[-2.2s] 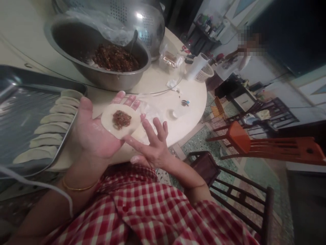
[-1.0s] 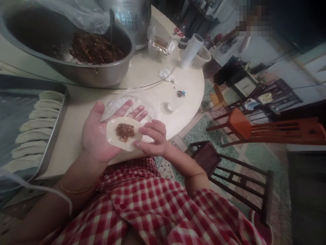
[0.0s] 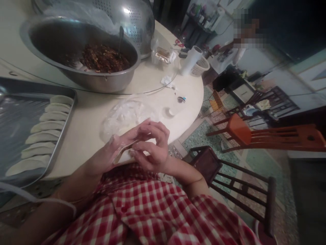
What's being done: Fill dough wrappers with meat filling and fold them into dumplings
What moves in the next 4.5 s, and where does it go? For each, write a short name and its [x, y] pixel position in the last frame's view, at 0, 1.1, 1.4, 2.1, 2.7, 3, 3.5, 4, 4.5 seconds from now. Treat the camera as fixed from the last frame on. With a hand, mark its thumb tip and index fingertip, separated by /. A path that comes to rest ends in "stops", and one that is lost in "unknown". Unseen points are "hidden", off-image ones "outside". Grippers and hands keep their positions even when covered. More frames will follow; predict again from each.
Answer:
meat-filled dumpling wrapper: [127, 154] [128, 146] [124, 146] [119, 147] [121, 146] [119, 145] stops
left hand: [118, 129]/[151, 125] [121, 145]/[123, 141] [117, 145]/[118, 145] [114, 142]/[116, 141] [116, 142]/[119, 144] [112, 144]/[115, 142] [109, 145]/[112, 150] [108, 144]/[109, 150] [110, 145]/[113, 146]
right hand: [132, 150]/[132, 147] [133, 142]/[134, 139] [130, 140]/[125, 140] [123, 143]/[118, 144] [121, 144]/[121, 141] [124, 142]/[121, 142] [118, 146]/[113, 144] [115, 150]/[112, 146] [117, 147]/[113, 142]

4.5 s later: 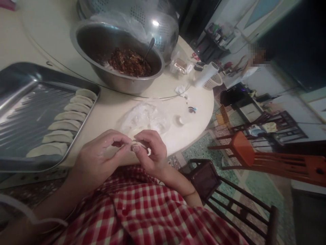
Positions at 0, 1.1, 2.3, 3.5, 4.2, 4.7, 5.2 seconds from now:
meat-filled dumpling wrapper: [135, 146] [136, 145] [138, 140] [137, 138] [136, 139] [136, 139] [142, 139]
left hand: [128, 144]/[130, 145] [125, 139]/[125, 141] [140, 137]/[134, 134] [143, 139]/[136, 135] [140, 140]/[135, 136] [140, 139]/[136, 135] [139, 138]/[134, 133]
right hand: [136, 147]/[133, 142] [144, 140]/[132, 129] [150, 141]/[146, 139] [147, 146]/[141, 141] [146, 148]/[140, 138] [140, 148]/[135, 138] [155, 138]/[151, 135]

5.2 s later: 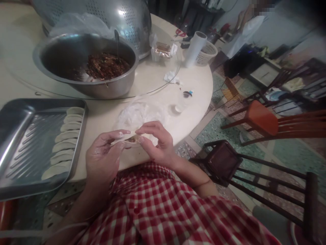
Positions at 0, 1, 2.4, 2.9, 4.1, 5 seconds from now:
meat-filled dumpling wrapper: [128, 142] [128, 142] [135, 141] [130, 141] [138, 141] [137, 142]
left hand: [127, 141]/[120, 138] [129, 142]/[129, 139] [134, 141]/[133, 140] [131, 138]/[128, 138] [132, 138]/[134, 137] [135, 140]/[135, 137]
right hand: [139, 138]/[135, 135] [136, 140]/[132, 142] [139, 138]/[137, 142] [136, 146]/[132, 139] [145, 144]/[138, 141] [142, 144]/[142, 143]

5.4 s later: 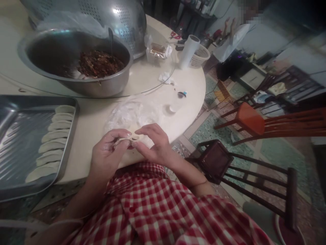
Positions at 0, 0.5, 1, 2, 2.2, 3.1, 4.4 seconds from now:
meat-filled dumpling wrapper: [132, 140] [138, 143] [138, 146] [141, 144] [141, 144] [141, 145] [142, 142]
left hand: [128, 139]/[127, 138] [132, 140]/[130, 138] [139, 148]/[142, 146] [139, 144]/[139, 147] [140, 143]/[143, 142] [138, 144]/[141, 143] [137, 142]/[138, 139]
right hand: [134, 142]/[135, 135] [146, 134]/[138, 124] [144, 120]/[123, 123] [147, 123]/[131, 125] [146, 124]/[132, 124] [147, 130]/[133, 123] [152, 128]/[141, 121]

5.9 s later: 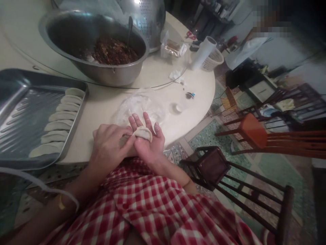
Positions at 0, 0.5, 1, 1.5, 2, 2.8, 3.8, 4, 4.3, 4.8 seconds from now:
meat-filled dumpling wrapper: [143, 134] [141, 133] [137, 134] [134, 137] [129, 137] [125, 137] [127, 137] [127, 134] stops
left hand: [134, 136]/[132, 136] [131, 133]/[128, 138] [130, 134]/[128, 136] [126, 137]/[126, 138] [121, 138]/[122, 136] [119, 135]/[124, 133] [123, 135]/[127, 130] [118, 136]/[117, 130] [116, 136]/[114, 135] [115, 135]/[114, 135]
right hand: [154, 122]/[145, 113] [152, 121]/[143, 113] [149, 122]/[140, 113] [146, 124]/[136, 115] [140, 123]/[129, 116] [133, 122]/[122, 114] [135, 122]/[124, 113] [138, 120]/[127, 111] stops

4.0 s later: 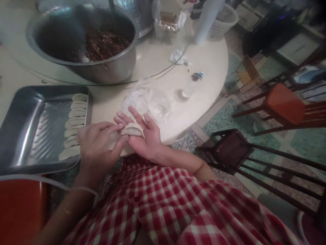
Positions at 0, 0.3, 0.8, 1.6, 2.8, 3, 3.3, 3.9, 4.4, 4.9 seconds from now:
meat-filled dumpling wrapper: [132, 131] [134, 131] [133, 130] [131, 132] [129, 135] [127, 134] [115, 137] [52, 100] [62, 101] [61, 101]
left hand: [125, 134]/[122, 128] [123, 134]/[121, 134] [121, 134]/[121, 134] [122, 132]/[124, 132] [124, 132]/[129, 129] [120, 133]/[124, 127] [107, 138]/[111, 133] [42, 93]/[43, 99] [53, 93]/[58, 99] [24, 90]/[33, 93]
right hand: [142, 115]/[129, 107] [143, 114]/[130, 106] [141, 115]/[129, 108] [139, 117]/[126, 110] [132, 118]/[121, 111] [131, 118]/[119, 111] [117, 120]/[101, 112] [129, 93]/[115, 89] [129, 92]/[116, 89] [129, 93]/[118, 90]

